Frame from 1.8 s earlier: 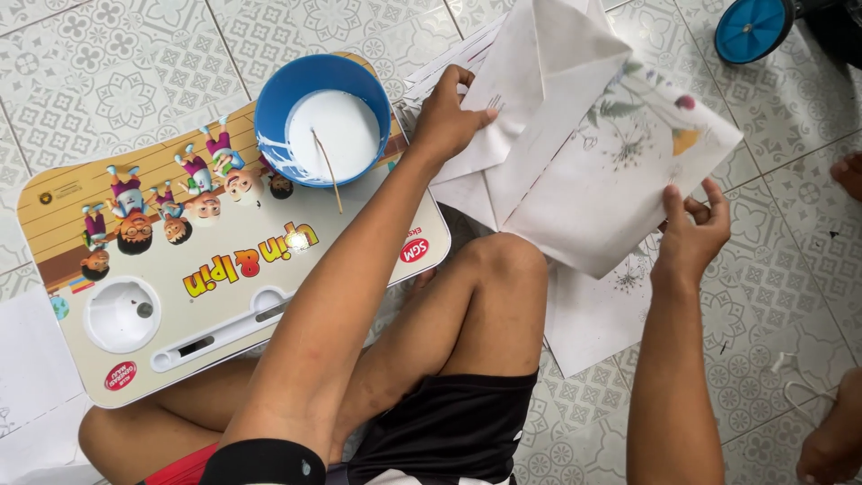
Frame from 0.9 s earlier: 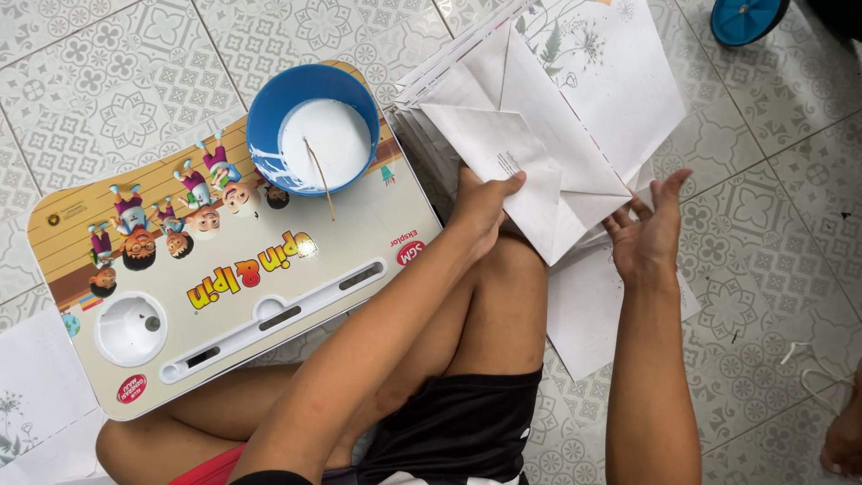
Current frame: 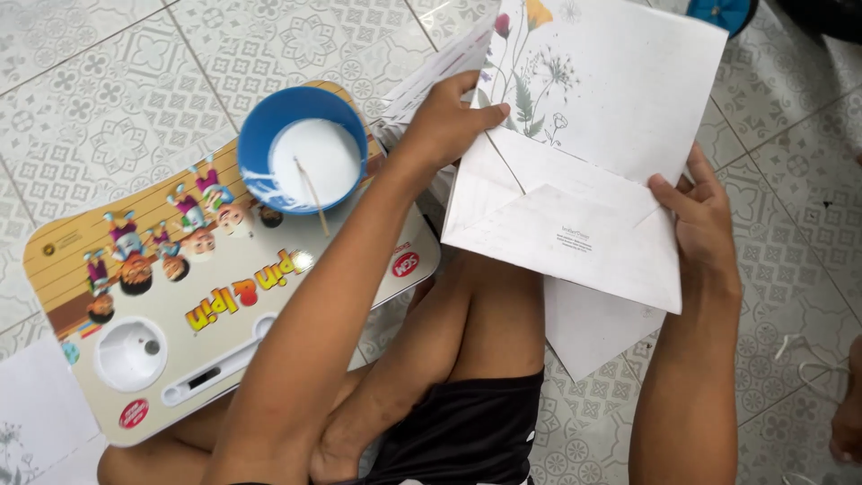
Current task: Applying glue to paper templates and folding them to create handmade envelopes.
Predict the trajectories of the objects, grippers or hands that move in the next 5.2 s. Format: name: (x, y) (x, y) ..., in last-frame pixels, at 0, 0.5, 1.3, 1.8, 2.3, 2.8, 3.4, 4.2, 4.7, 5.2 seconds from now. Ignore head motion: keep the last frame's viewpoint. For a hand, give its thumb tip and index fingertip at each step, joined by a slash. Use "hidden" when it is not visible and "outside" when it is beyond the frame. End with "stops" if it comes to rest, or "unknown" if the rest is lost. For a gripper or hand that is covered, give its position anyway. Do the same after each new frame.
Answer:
white floral paper bag: (586, 155) (242, 208) outside (73, 397) (19, 431) (15, 454) stops
white floral paper bag: (593, 317) (593, 317) (593, 317) (593, 317) (593, 317) (593, 317) (593, 317) (597, 280) (612, 261) (582, 211)
left hand: (499, 115)/(486, 84) (60, 261)/(56, 181) outside (11, 440)/outside outside (37, 371)/(46, 350) (551, 257)/(555, 243) (544, 232)/(541, 200) (556, 208)/(566, 192) (439, 176)/(431, 116)
right hand: (657, 184)/(679, 138) (380, 176)/(384, 88) (19, 400)/(37, 329) (113, 390)/(134, 338) (58, 421)/(78, 357) (119, 377)/(126, 336) (644, 252)/(639, 248) (646, 322)/(678, 330) (665, 306)/(689, 312) (738, 162)/(766, 134)

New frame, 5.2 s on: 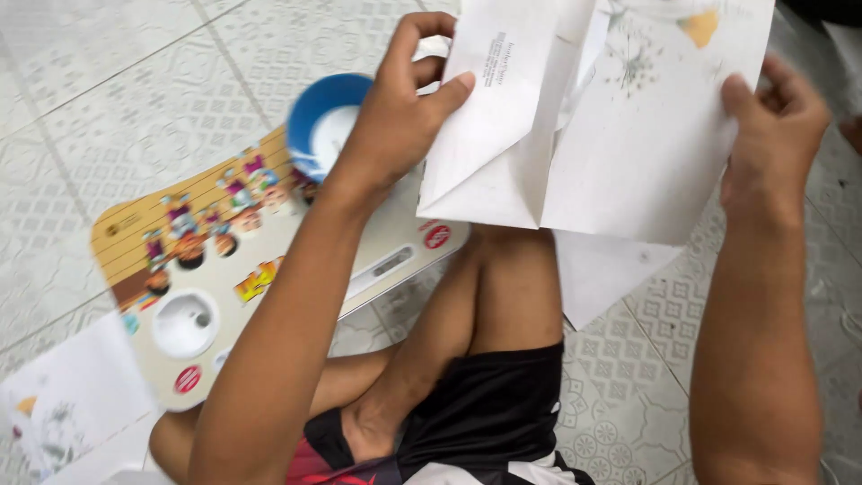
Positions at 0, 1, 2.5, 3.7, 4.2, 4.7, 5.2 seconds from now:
white floral paper bag: (593, 115) (181, 280) (214, 239) (215, 231) (206, 236) (226, 221) (229, 220)
left hand: (464, 87)/(456, 30) (226, 380)/(217, 357) (217, 295)/(219, 288) (227, 293)/(233, 297) (239, 282)/(191, 242) (241, 278)/(214, 240) (235, 271)/(218, 242)
right hand: (734, 82)/(758, 55) (146, 182)/(101, 143) (278, 266)/(261, 261) (291, 260)/(280, 266) (243, 254)/(241, 211) (260, 260)/(267, 200) (266, 258)/(269, 202)

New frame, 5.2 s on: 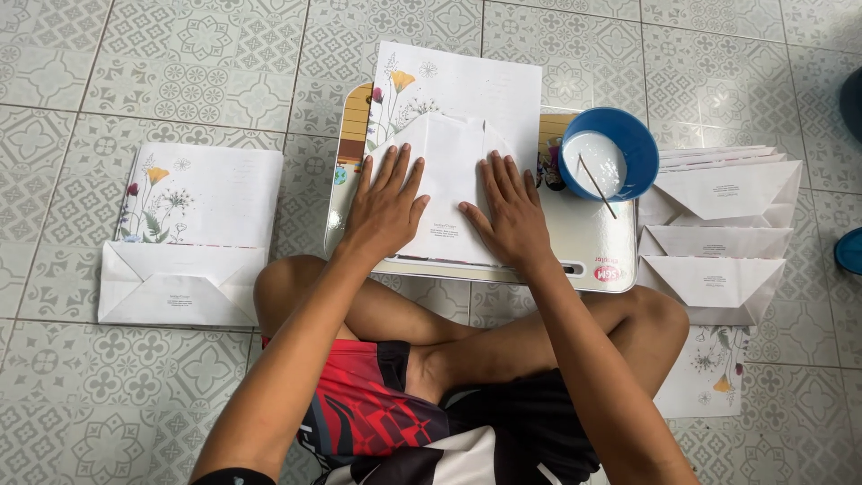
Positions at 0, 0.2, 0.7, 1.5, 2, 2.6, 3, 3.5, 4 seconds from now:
thin wooden glue stick: (597, 186) (597, 186) (595, 185) (644, 173) (639, 179) (630, 177) (634, 178) (634, 176) (615, 162)
left hand: (428, 196)/(420, 162) (437, 200)/(421, 162) (437, 202)/(421, 164) (439, 201)/(421, 164) (436, 202)/(419, 161) (437, 203)/(419, 161) (438, 201)/(422, 164) (438, 206)/(422, 166) (441, 208)/(424, 168)
right hand: (460, 203)/(482, 162) (483, 212)/(489, 181) (592, 205)/(618, 186) (681, 209)/(678, 196) (674, 208)/(672, 205) (686, 211)/(678, 213) (694, 211)/(682, 219) (693, 206)/(679, 217) (673, 192)/(664, 207)

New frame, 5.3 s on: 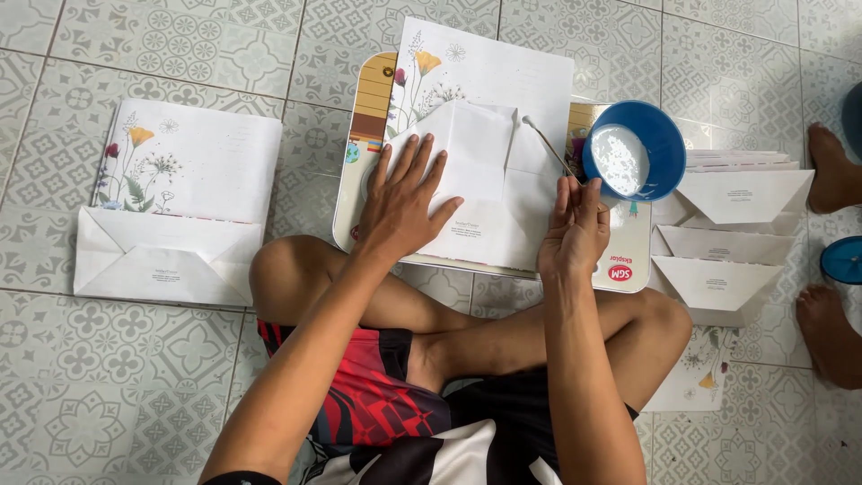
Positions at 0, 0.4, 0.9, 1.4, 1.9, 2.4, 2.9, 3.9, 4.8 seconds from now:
white floral paper bag: (471, 145) (472, 144) (471, 146) (469, 147) (470, 145) (470, 144) (470, 143) (471, 167) (472, 178)
thin wooden glue stick: (548, 147) (549, 153) (560, 174) (575, 195) (505, 155) (447, 147) (475, 130) (533, 172) (548, 196)
left hand: (461, 200)/(445, 154) (460, 199)/(444, 155) (461, 200)/(443, 155) (458, 200)/(441, 154) (464, 204)/(429, 159) (463, 200)/(430, 158) (464, 197)/(431, 159) (430, 271)/(428, 173) (492, 91)/(494, 98)
right hand: (601, 184)/(590, 194) (605, 190)/(595, 199) (613, 210)/(600, 223) (630, 231)/(616, 244) (570, 179)/(562, 198) (500, 157)/(501, 178) (527, 142)/(524, 162) (607, 214)/(586, 222) (606, 246)/(583, 240)

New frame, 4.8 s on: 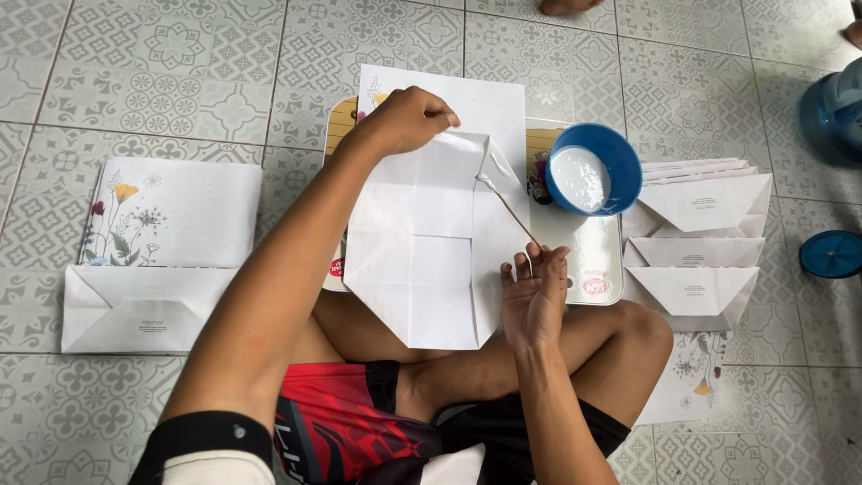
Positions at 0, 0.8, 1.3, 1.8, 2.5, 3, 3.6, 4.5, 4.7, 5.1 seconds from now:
thin wooden glue stick: (508, 210) (507, 123) (465, 125) (459, 131) (456, 131) (459, 131) (502, 123) (521, 159) (525, 157) (534, 166)
left hand: (446, 120)/(451, 125) (438, 243)/(443, 235) (449, 255)/(450, 230) (400, 244)/(393, 204) (470, 283)/(464, 242) (424, 244)/(414, 213) (492, 235)/(494, 218) (473, 245)/(477, 239) (460, 262)/(471, 251) (392, 261)/(401, 246)
right hand: (565, 252)/(546, 249) (569, 170)/(544, 177) (523, 156)/(503, 165) (516, 161)/(499, 169) (517, 164)/(499, 172) (517, 161)/(500, 171) (571, 169)/(547, 178) (582, 208)/(557, 208) (585, 208)/(559, 208) (593, 215)/(570, 216)

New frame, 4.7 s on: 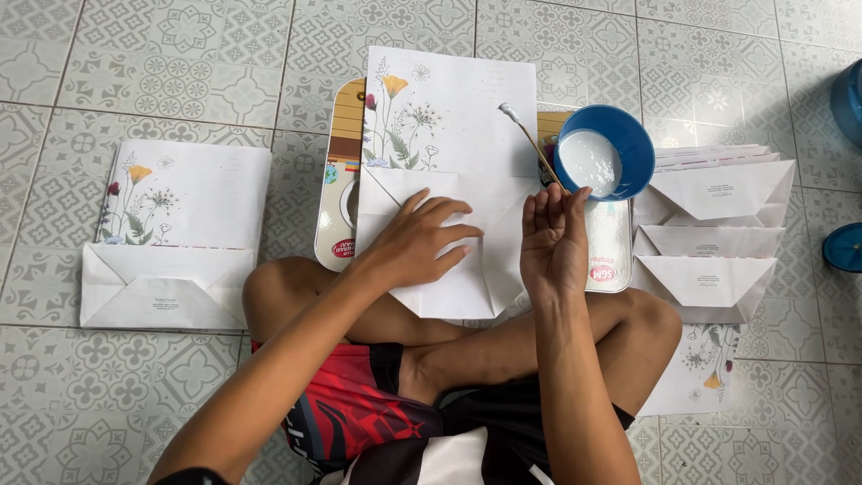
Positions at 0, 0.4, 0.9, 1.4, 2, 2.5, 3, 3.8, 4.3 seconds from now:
white floral paper bag: (448, 179) (446, 179) (440, 146) (435, 128) (436, 131) stops
thin wooden glue stick: (531, 141) (540, 151) (528, 163) (501, 236) (462, 264) (471, 258) (448, 214) (476, 218) (506, 201)
left hand: (464, 249)/(476, 238) (395, 247)/(404, 232) (433, 207)/(435, 176) (430, 222)/(432, 172) (429, 214)/(429, 165) (427, 214)/(429, 165) (429, 215)/(431, 168) (429, 214)/(431, 167) (423, 205)/(429, 168)
right hand: (593, 194)/(566, 194) (601, 201)/(577, 202) (590, 209)/(565, 209) (572, 261)/(554, 269) (522, 275)/(515, 295) (537, 265)/(531, 287) (473, 159)/(480, 176) (494, 166)/(498, 177) (580, 164)/(573, 183)

